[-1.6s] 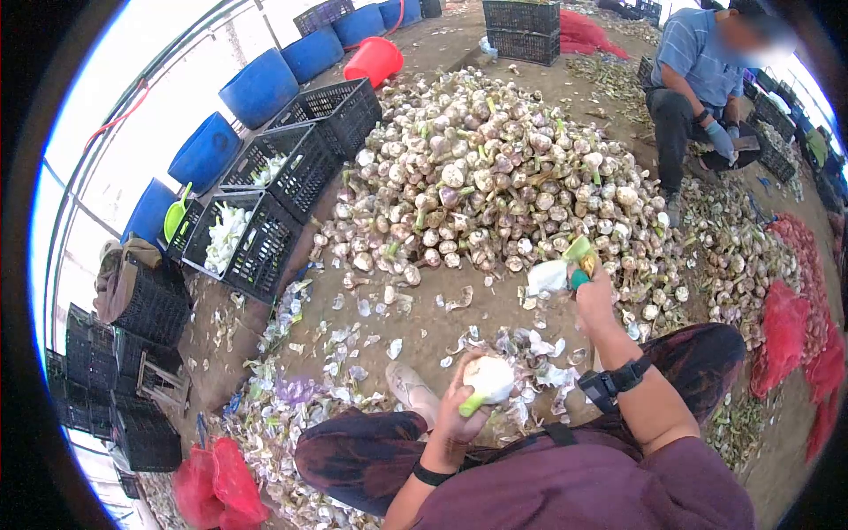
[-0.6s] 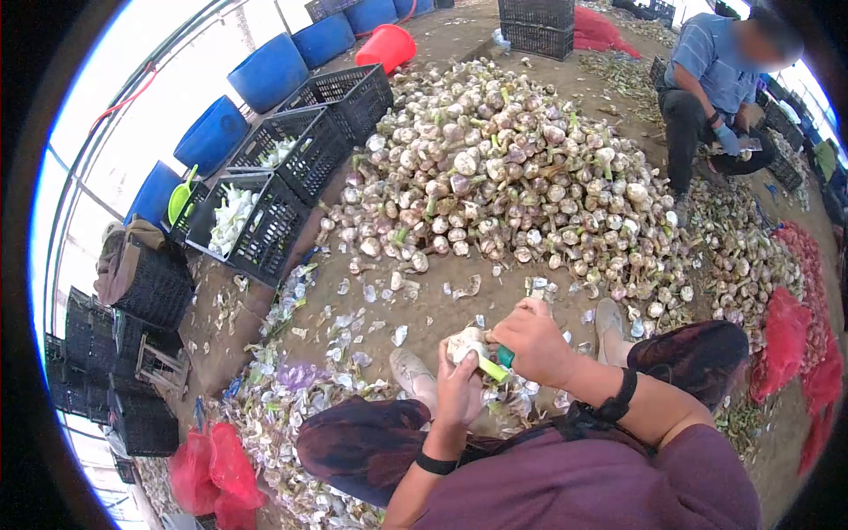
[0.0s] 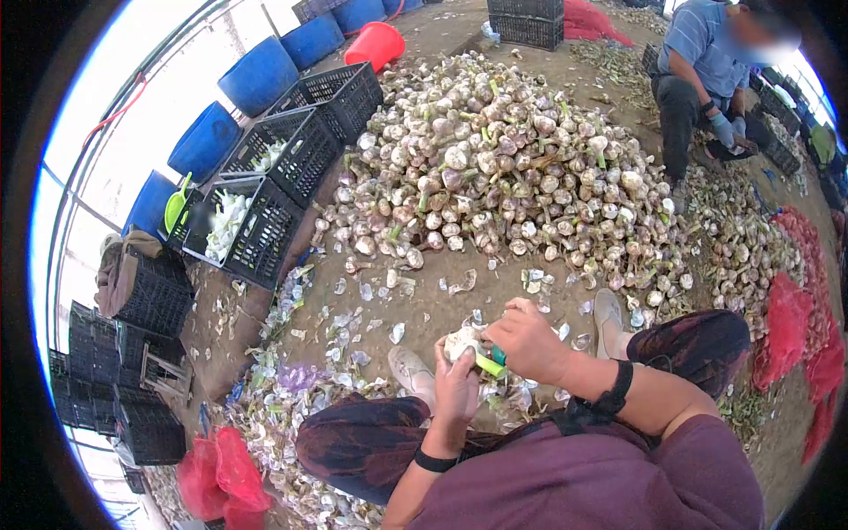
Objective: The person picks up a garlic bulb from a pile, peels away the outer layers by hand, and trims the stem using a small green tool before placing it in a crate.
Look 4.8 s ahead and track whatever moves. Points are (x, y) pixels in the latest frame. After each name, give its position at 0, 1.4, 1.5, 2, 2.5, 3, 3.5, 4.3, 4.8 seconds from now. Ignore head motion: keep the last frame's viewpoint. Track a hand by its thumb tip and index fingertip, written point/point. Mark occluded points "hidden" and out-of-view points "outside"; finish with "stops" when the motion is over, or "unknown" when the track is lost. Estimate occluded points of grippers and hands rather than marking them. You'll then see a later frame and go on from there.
small green cutting tool: (497, 355) (535, 303) (524, 321) (497, 356) (519, 330) (489, 310) hidden hidden (515, 337)
large garlic bulb with green stem: (462, 347) (485, 362) (466, 349) (470, 352) (471, 349) (478, 326) hidden hidden hidden
small garlic bulb: hidden hidden hidden hidden hidden hidden hidden (541, 237) (484, 321)
left hand: (471, 352)/(454, 332) (481, 362)/(477, 345) (456, 349)/(467, 339) (473, 359)/(473, 339) (486, 368)/(454, 328) (439, 351)/(408, 344) (439, 353)/(407, 342) (487, 332)/(472, 322) (491, 328)/(472, 312)
right hand: (499, 342)/(495, 338) (537, 300)/(538, 299) (526, 317)/(526, 312) (496, 339)/(492, 331) (515, 331)/(503, 314) (470, 308)/(467, 312) (413, 313)/(401, 306) (541, 243)/(545, 230) (501, 326)/(501, 306)

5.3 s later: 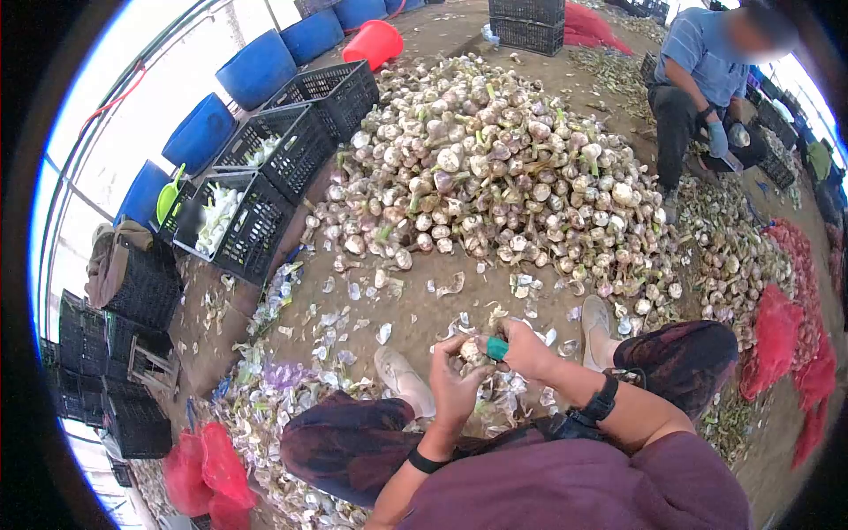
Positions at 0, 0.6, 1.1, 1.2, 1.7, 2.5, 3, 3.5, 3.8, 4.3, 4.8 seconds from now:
small green cutting tool: (496, 348) (509, 350) (513, 345) (516, 344) (545, 295) (483, 355) (473, 358) (491, 326) (492, 348) (476, 366) (506, 338)
small garlic bulb: (474, 351) (477, 350) (479, 348) (480, 348) (479, 353) (447, 348) (446, 349) (473, 361) (457, 355) (453, 359) (464, 355)
left hand: (492, 367)/(463, 339) (462, 352)/(470, 338) (471, 354)/(473, 336) (471, 355)/(475, 335) (470, 363)/(473, 336) (440, 348)/(438, 334) (441, 350)/(441, 338) (466, 363)/(461, 342) (449, 355)/(447, 343) (452, 357)/(450, 345) (471, 363)/(457, 343)
right hand: (477, 341)/(483, 343) (489, 346)/(489, 339) (492, 346)/(488, 335) (496, 344)/(490, 338) (533, 283)/(533, 275) (478, 351)/(475, 334) (473, 349)/(467, 342) (495, 314)/(493, 310) (481, 342)/(478, 329) (480, 356)/(476, 349) (501, 334)/(494, 321)

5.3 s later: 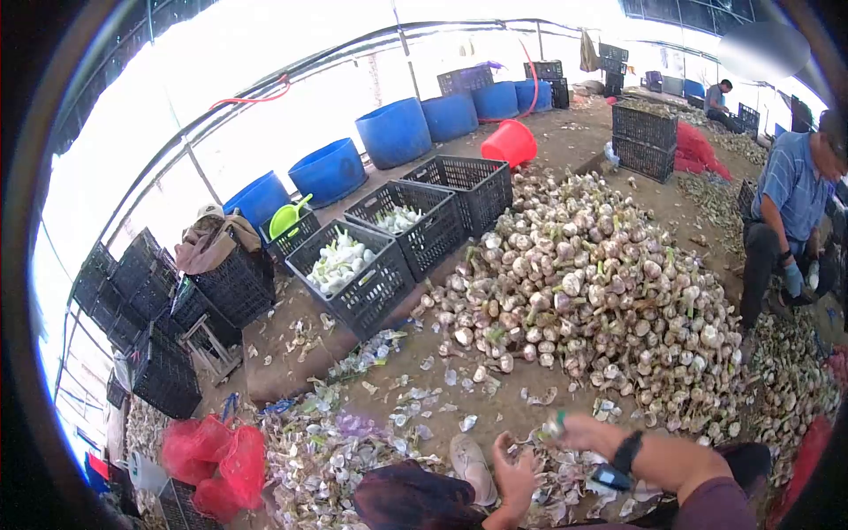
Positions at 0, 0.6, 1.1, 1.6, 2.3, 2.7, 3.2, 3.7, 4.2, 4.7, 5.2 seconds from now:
small green cutting tool: (559, 419) (560, 463) (600, 383) (593, 440) (600, 455) (598, 454) (612, 462) (596, 454) (597, 459) (653, 425) (582, 466)
garlic bulb with thin stem: hidden hidden (601, 372) (565, 434) (572, 454) (573, 449) (578, 460) (572, 459) (571, 455) (570, 465) (552, 446)
left hand: (532, 451)/(508, 434) (535, 447)/(518, 433) (554, 442)/(543, 434) (570, 443)/(560, 424) (568, 461)/(571, 444) (570, 456)/(568, 443) (569, 460)/(578, 449) (555, 447)/(571, 447) (561, 451)/(565, 442) (559, 459)/(577, 446) (545, 448)/(550, 441)
right hand: (550, 413)/(544, 417) (561, 458)/(556, 458) (601, 382)/(603, 371) (578, 437)/(579, 432) (585, 449)/(584, 445) (587, 450)/(591, 444) (591, 463)/(591, 460) (585, 450)/(585, 442) (582, 454)/(578, 448) (644, 418)/(630, 414) (578, 454)/(576, 440)

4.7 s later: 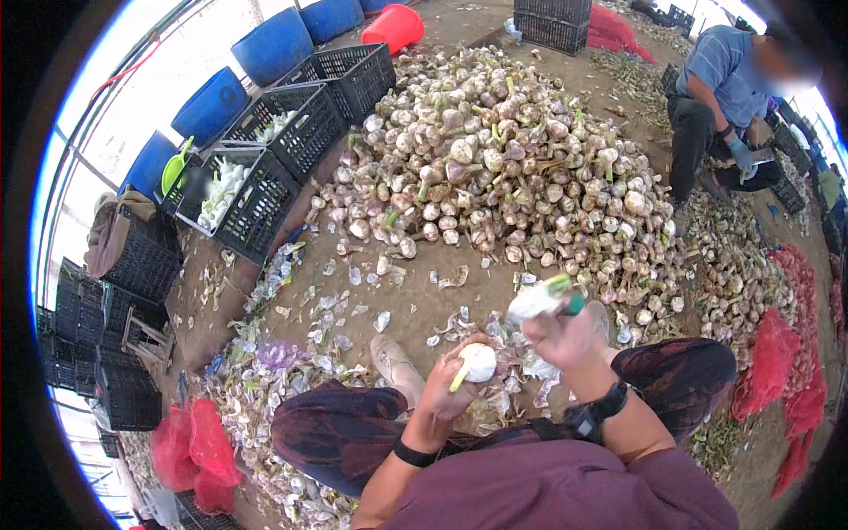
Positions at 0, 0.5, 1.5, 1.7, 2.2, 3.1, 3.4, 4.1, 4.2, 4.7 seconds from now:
small green cutting tool: (574, 305) (492, 361) (480, 363) (479, 365) (514, 316) (509, 325) (488, 361) (511, 342) (511, 343) (514, 329)
garlic bulb with thin stem: (477, 362) (452, 340) (448, 346) (449, 345) (468, 359) (472, 366) (466, 356) stops
left hand: (459, 356)/(482, 336) (445, 343)/(451, 332) (440, 346)/(444, 337) (438, 345)/(442, 336) (448, 352)/(466, 347) (464, 355)/(469, 350) (445, 344)/(466, 340) (436, 347)/(466, 343) (454, 350)/(466, 343) (474, 366)/(453, 325)
right hand: (559, 295)/(540, 291) (485, 346)/(477, 329) (475, 355)/(468, 339) (479, 357)/(467, 341) (512, 315)/(508, 299) (516, 319)/(515, 307) (486, 354)/(477, 345) (516, 338)/(507, 322) (514, 341)/(500, 322) (496, 329)/(488, 317)

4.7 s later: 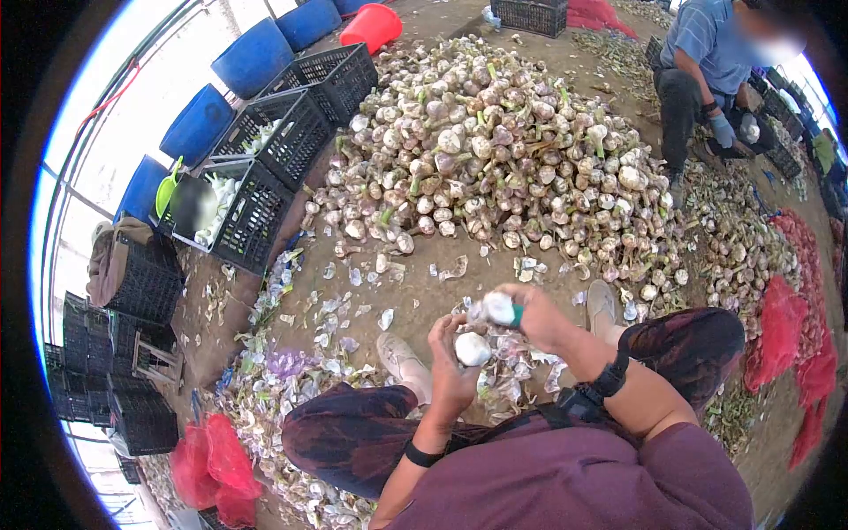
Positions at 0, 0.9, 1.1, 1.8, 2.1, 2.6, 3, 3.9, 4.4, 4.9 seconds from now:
small green cutting tool: (514, 314) (392, 216) (422, 226) (494, 253) (510, 260) (518, 325) (503, 330) (513, 338) (507, 339) (521, 336)
garlic bulb with thin stem: (472, 348) (376, 224) (248, 89) hidden hidden hidden hidden hidden hidden hidden
garlic bulb with green stem: hidden hidden hidden (511, 226) (504, 254) (469, 316) (474, 329) (477, 328) (474, 339) (478, 335)
left hand: (478, 355)/(452, 316) (439, 337)/(401, 321) (430, 343)/(394, 326) (480, 325)/(468, 313) (482, 325)/(473, 312) (485, 326)/(463, 300) (488, 347)/(464, 313) (466, 331)/(469, 316) (455, 331)/(473, 323) (473, 338)/(473, 320)
right hand: (496, 315)/(487, 305) (383, 220)/(375, 223) (344, 215)/(331, 209) (514, 245)/(509, 228) (512, 257)/(510, 244) (503, 329)/(499, 310) (485, 322)/(485, 326) (493, 332)/(496, 310) (492, 332)/(498, 322) (498, 336)/(498, 332)

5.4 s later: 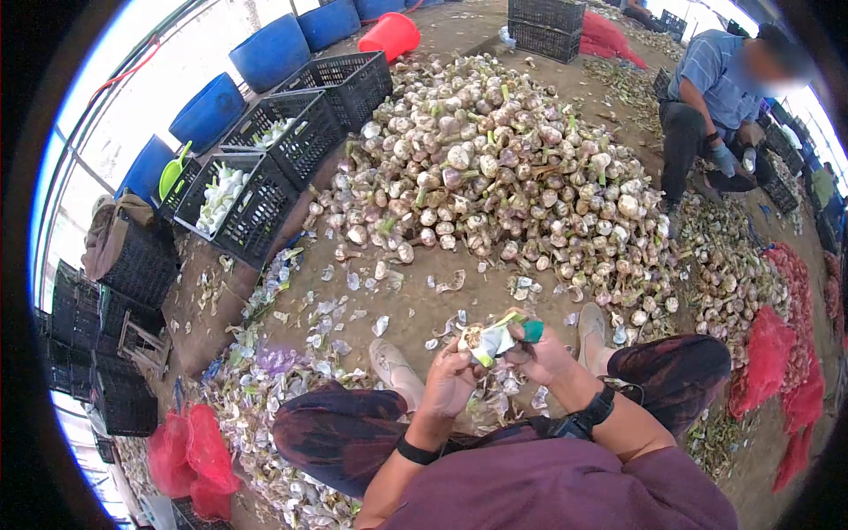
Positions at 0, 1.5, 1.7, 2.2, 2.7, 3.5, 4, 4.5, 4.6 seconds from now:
small green cutting tool: (531, 330) (481, 355) (489, 348) (528, 346) (520, 310) (361, 182) (449, 253) (502, 297) (495, 316)
garlic bulb with green stem: (476, 344) (455, 348) (464, 351) (469, 348) (467, 347) (309, 142) hidden hidden hidden
brownish garlic bulb: hidden hidden hidden hidden hidden hidden hidden (486, 290) (467, 318)
left hand: (466, 354)/(475, 331) (454, 346)/(460, 337) (466, 352)/(466, 337) (474, 365)/(457, 333) (475, 360)/(451, 331) (429, 342)/(406, 336) (441, 334)/(423, 324) (467, 334)/(444, 327) (462, 330)/(441, 326)
right hand: (513, 329)/(504, 312) (486, 343)/(481, 329) (494, 337)/(490, 325) (537, 331)/(527, 324) (498, 317)/(491, 301) (351, 191)/(347, 178) (504, 289)/(499, 281) (495, 297)/(490, 290) (491, 316)/(484, 311)

